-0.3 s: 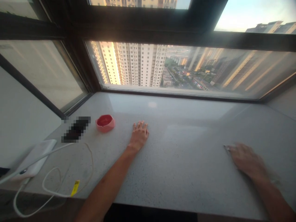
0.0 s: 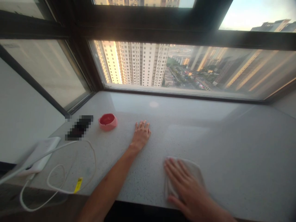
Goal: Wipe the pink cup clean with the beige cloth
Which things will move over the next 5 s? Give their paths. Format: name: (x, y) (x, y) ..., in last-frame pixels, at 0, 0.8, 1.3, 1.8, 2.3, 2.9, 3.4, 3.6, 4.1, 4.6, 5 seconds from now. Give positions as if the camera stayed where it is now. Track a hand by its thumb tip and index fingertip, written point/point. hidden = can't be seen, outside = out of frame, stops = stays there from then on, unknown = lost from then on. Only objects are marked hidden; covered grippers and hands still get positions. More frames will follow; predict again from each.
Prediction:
pink cup: (108, 122) (108, 122) (108, 122) (108, 122) (108, 122) (108, 121) (160, 128) stops
beige cloth: (184, 180) (98, 155) (96, 160) (96, 160) (96, 160) (96, 160) (96, 160) (96, 160) (106, 158) (171, 167) (166, 164)
left hand: (149, 129)/(149, 124) (149, 129)/(150, 124) (148, 129)/(149, 124) (148, 129)/(149, 124) (148, 129)/(149, 124) (117, 120)/(115, 116) (161, 133)/(164, 129) (163, 135)/(165, 128) (126, 153)/(117, 142) (172, 144)/(167, 129) (141, 122)/(138, 116)
right hand: (172, 192)/(166, 165) (87, 168)/(88, 137) (172, 128)/(173, 121) stops

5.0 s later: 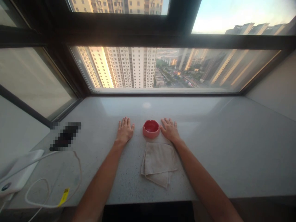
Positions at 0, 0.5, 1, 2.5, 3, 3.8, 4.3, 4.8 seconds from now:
pink cup: (151, 129) (151, 129) (151, 129) (151, 129) (151, 129) (152, 128) (153, 133) (152, 136)
beige cloth: (159, 162) (159, 162) (159, 162) (189, 129) (153, 127) (160, 128) (159, 132) (159, 134)
left hand: (132, 124)/(129, 118) (133, 125)/(129, 119) (133, 125)/(129, 119) (134, 125)/(130, 119) (134, 125)/(130, 119) (153, 133)/(153, 120) (152, 136)/(153, 123) (153, 142)/(154, 127)
right hand: (161, 125)/(161, 120) (161, 125)/(162, 120) (161, 125)/(162, 120) (181, 129)/(180, 125) (148, 132)/(148, 121) (153, 124)/(155, 131) (160, 126)/(157, 129) (159, 127)/(158, 132)

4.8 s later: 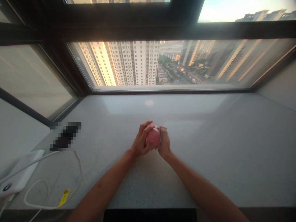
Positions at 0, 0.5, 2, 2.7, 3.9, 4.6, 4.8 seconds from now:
beige cloth: (161, 134) (160, 133) (159, 142) (159, 144) (160, 142) (160, 144) (161, 146)
left hand: (154, 143)/(155, 128) (149, 134)/(152, 123) (153, 139)/(155, 127) (155, 138)/(155, 126) (150, 136)/(154, 124) (154, 139)/(155, 125) (157, 145)/(156, 128)

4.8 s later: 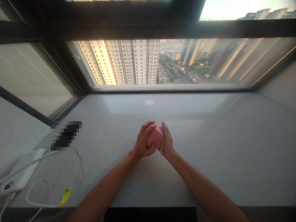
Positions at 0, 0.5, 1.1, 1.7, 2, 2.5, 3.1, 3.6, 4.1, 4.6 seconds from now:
beige cloth: (162, 145) (163, 137) (162, 138) (166, 145) (164, 147) (162, 147) (161, 143) (162, 138) (158, 144) (161, 141)
left hand: (158, 144)/(157, 127) (151, 134)/(155, 124) (152, 134)/(154, 121) (160, 149)/(159, 128) (159, 151)/(157, 129) (157, 152)/(154, 129) (154, 149)/(152, 126) (150, 148)/(151, 126) (147, 142)/(154, 125) (147, 136)/(155, 124)
right hand: (163, 123)/(157, 131) (159, 127)/(157, 139) (160, 126)/(158, 135) (160, 122)/(154, 128) (162, 121)/(154, 130) (163, 123)/(156, 130) (160, 128)/(156, 135) (151, 138)/(155, 145) (147, 146)/(156, 150) (149, 141)/(158, 148)

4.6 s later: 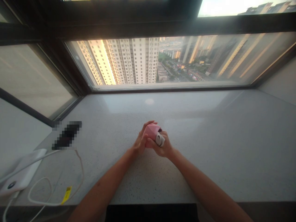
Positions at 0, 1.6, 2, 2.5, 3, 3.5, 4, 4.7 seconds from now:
pink cup: (152, 134) (158, 135) (158, 135) (157, 135) (156, 134) (154, 134) stops
beige cloth: (160, 139) (167, 144) (166, 144) (165, 144) (164, 142) (164, 136) (161, 134) (158, 138)
left hand: (146, 135)/(154, 123) (161, 152)/(157, 128) (160, 152)/(156, 127) (160, 151)/(154, 125) (159, 148)/(153, 123) (155, 144)/(152, 123) (149, 131)/(154, 125) (147, 127)/(157, 127)
right hand: (148, 140)/(157, 147) (162, 119)/(155, 129) (162, 119)/(154, 129) (162, 120)/(157, 129) (160, 122)/(156, 130) (157, 126)/(155, 134) (150, 134)/(157, 141) (146, 141)/(155, 147)

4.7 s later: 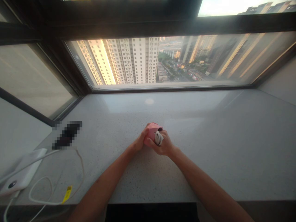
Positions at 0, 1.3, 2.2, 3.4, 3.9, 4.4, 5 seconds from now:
pink cup: (153, 133) (159, 135) (156, 134) (155, 132) (160, 132) stops
beige cloth: (159, 138) (168, 141) (164, 142) (165, 132) (168, 135) (170, 139) (169, 140)
left hand: (148, 127)/(157, 127) (162, 152)/(160, 127) (160, 147)/(153, 122) (149, 133)/(154, 119) (162, 151)/(155, 118) (162, 149)/(156, 120) (162, 149)/(155, 120)
right hand: (146, 140)/(155, 146) (159, 120)/(155, 127) (162, 122)/(157, 127) (157, 125)/(160, 133) unknown

